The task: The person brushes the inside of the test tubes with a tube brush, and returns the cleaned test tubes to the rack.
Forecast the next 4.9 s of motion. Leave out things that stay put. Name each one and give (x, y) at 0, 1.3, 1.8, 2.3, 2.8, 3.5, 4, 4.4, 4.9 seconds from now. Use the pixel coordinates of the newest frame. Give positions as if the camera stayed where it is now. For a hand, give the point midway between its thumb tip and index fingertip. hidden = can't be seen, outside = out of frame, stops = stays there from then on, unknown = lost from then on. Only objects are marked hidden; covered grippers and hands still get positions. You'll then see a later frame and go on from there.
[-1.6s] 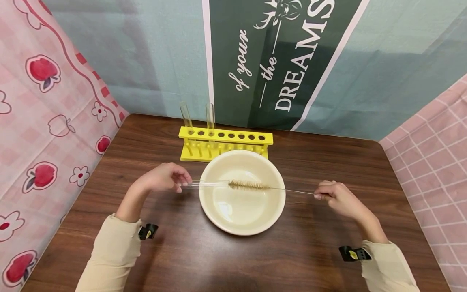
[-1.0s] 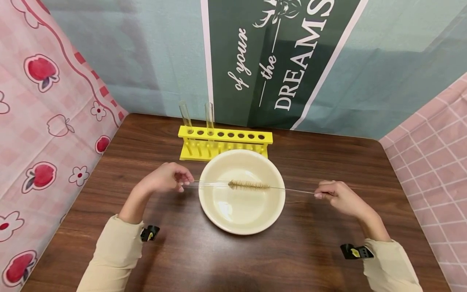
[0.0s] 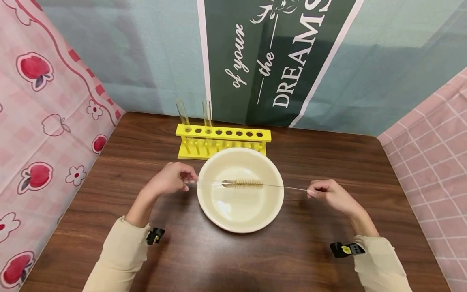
wire-handled tube brush: (268, 185) (257, 183) (250, 182) (244, 182) (239, 183) (237, 183) stops
left hand: (192, 186) (196, 186) (198, 182) (205, 183) (212, 183) (219, 184) (221, 188) stops
right hand: (315, 196) (304, 191) (298, 190) (292, 189) (285, 190) (278, 191) stops

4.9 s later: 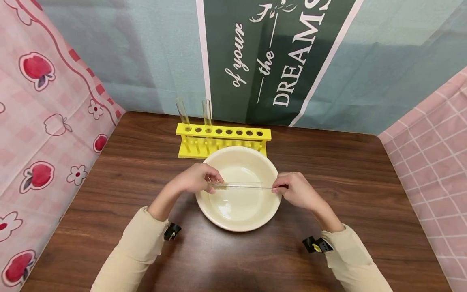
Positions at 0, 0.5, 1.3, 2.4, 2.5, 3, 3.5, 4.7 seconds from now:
clear glass test tube: (215, 184) (214, 184) (213, 185) (211, 183) (210, 183) (208, 183) stops
wire-handled tube brush: (237, 186) (238, 186) (240, 185) (243, 183) (244, 183) (244, 183) (246, 182) (256, 184)
left hand: (221, 190) (221, 190) (220, 191) (214, 188) (213, 188) (207, 187) (202, 188) (188, 190)
right hand: (278, 192) (280, 192) (284, 190) (291, 188) (291, 188) (293, 188) (296, 189) (307, 191)

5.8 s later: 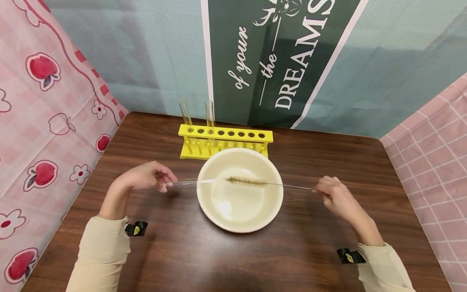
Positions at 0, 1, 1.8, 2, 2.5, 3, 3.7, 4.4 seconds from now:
clear glass test tube: (190, 182) (195, 183) (196, 183) (197, 183) (197, 184) (198, 182) (199, 184) (200, 187)

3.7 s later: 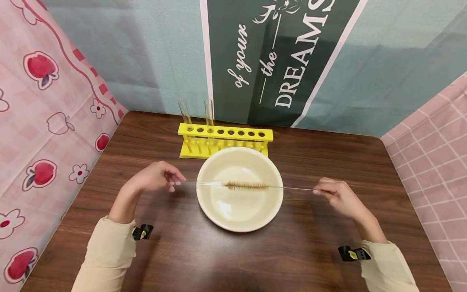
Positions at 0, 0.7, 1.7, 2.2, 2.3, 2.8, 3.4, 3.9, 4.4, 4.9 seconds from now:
clear glass test tube: (198, 183) (200, 186) (205, 184) (207, 182) (207, 182) (208, 181) (211, 180) (212, 183) (211, 183) (216, 186)
wire-handled tube brush: (271, 187) (268, 187) (265, 185) (262, 182) (261, 183) (258, 182) (251, 183) (249, 185) (245, 186) (238, 188)
left hand: (179, 187) (181, 189) (187, 188) (189, 185) (190, 185) (194, 184) (197, 184) (204, 185) (208, 186) (219, 190)
right hand: (321, 196) (317, 195) (314, 193) (309, 193) (309, 192) (306, 189) (299, 190) (296, 192) (291, 195) (283, 196)

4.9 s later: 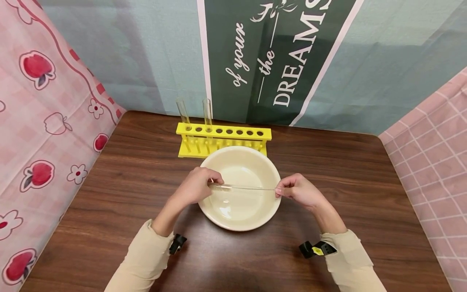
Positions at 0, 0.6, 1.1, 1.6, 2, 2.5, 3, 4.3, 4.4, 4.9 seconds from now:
clear glass test tube: (215, 185) (214, 184) (215, 185) (213, 186) (212, 186) (211, 185) (211, 184) (207, 182) stops
left hand: (218, 189) (220, 188) (219, 189) (218, 192) (215, 191) (213, 190) (212, 190) (203, 188) (199, 187) (197, 188)
right hand: (281, 195) (279, 196) (279, 199) (276, 199) (274, 197) (274, 196) (277, 194) (285, 194) (288, 193) (293, 193)

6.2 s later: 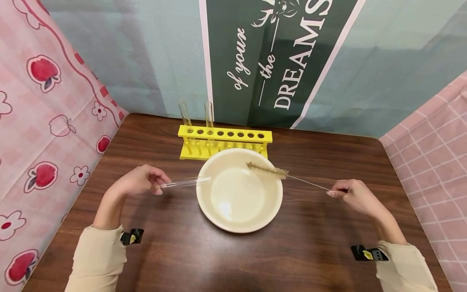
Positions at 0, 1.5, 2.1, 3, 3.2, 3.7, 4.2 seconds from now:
clear glass test tube: (185, 182) (199, 185) (200, 187) (201, 186) (201, 186) (206, 188) (210, 186)
wire-handled tube brush: (290, 176) (271, 187) (273, 186) (275, 187) (274, 187) (266, 190) (259, 187)
left hand: (167, 190) (182, 191) (184, 192) (185, 188) (185, 188) (191, 189) (194, 189)
right hand: (338, 198) (323, 195) (324, 195) (327, 198) (325, 198) (316, 199) (308, 196)

